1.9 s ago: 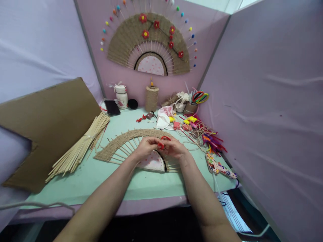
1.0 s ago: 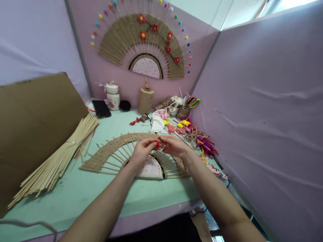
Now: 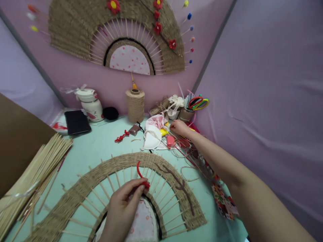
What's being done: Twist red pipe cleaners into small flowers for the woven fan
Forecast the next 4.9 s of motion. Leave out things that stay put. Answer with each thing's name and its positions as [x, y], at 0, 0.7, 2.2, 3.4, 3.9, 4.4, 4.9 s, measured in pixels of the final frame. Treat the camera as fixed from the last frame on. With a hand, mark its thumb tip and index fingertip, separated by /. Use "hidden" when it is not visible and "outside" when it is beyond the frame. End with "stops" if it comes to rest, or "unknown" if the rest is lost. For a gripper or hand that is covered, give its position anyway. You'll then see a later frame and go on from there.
pink patterned fabric: [155, 122] [155, 122] [155, 122] hidden [155, 114] stops
yellow yarn bundle: [164, 132] [164, 132] [167, 130] [174, 129] stops
right hand: [172, 128]/[170, 129] [178, 126]/[176, 127] [172, 131]/[173, 132] unknown

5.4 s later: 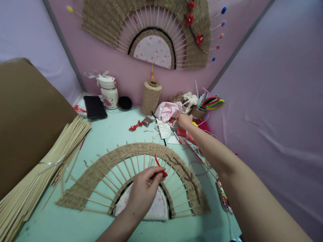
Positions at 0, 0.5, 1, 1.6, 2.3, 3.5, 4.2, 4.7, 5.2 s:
red pipe cleaner flower: [164, 173] [156, 167] [157, 187] [157, 188] [156, 188] [157, 191] [158, 191] [160, 194] [159, 196]
thin craft wire: hidden [186, 126] [163, 168] [161, 174] [162, 171] [160, 173] [168, 192] [167, 193] [171, 211]
left hand: [161, 173]/[165, 171] [158, 177]/[160, 178] [162, 171]/[161, 165] [164, 175]/[161, 172] [164, 175]/[161, 172] [165, 176]/[162, 172] [175, 199]/[171, 192] [177, 214]/[170, 205] [176, 225]/[170, 215]
right hand: [178, 120]/[178, 121] [188, 128]/[188, 130] [165, 171]/[165, 170] [163, 178]/[163, 179] [167, 171]/[163, 166] [163, 176]/[163, 165] [167, 186]/[164, 183] [167, 191]/[161, 185] [170, 212]/[169, 207]

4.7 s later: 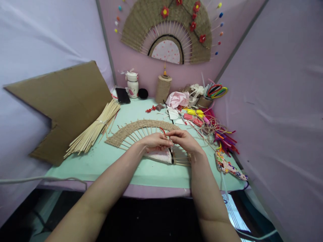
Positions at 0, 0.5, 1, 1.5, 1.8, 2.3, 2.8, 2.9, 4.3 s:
thin craft wire: [169, 138] [171, 145] [170, 135] [169, 131] [168, 130] [168, 127] [167, 130] [167, 130] [168, 127]
left hand: [174, 145]/[171, 146] [173, 149]/[171, 150] [172, 138]/[170, 139] [170, 131]/[169, 132] [169, 129]/[168, 131] [164, 128]/[165, 126] [166, 130]/[165, 129] [167, 131]/[166, 130] [169, 129]/[169, 130]
right hand: [169, 138]/[166, 136] [170, 143]/[170, 144] [171, 134]/[170, 135] [170, 130]/[170, 131] [170, 130]/[169, 131] [170, 129]/[169, 126] [168, 132]/[166, 129] [168, 131]/[166, 130] [170, 128]/[169, 128]

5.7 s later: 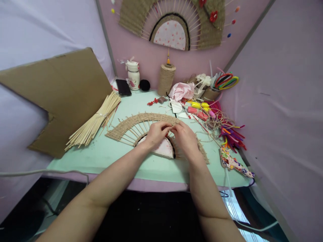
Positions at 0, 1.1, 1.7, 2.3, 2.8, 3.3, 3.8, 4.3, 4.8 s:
red pipe cleaner flower: hidden [168, 127] [168, 122] stops
thin craft wire: [173, 127] [171, 122] [171, 120] [175, 123] [173, 122] hidden hidden hidden hidden
left hand: [172, 128]/[174, 128] [168, 128]/[167, 129] [171, 123]/[167, 119] [171, 126]/[167, 122] [170, 122]/[168, 119] [172, 123]/[168, 119] [172, 124]/[169, 121] stops
right hand: [173, 129]/[171, 131] [174, 122]/[173, 124] [174, 122]/[172, 124] [178, 122]/[178, 125] [176, 123]/[175, 125] [174, 124]/[172, 124] [172, 125]/[170, 125] stops

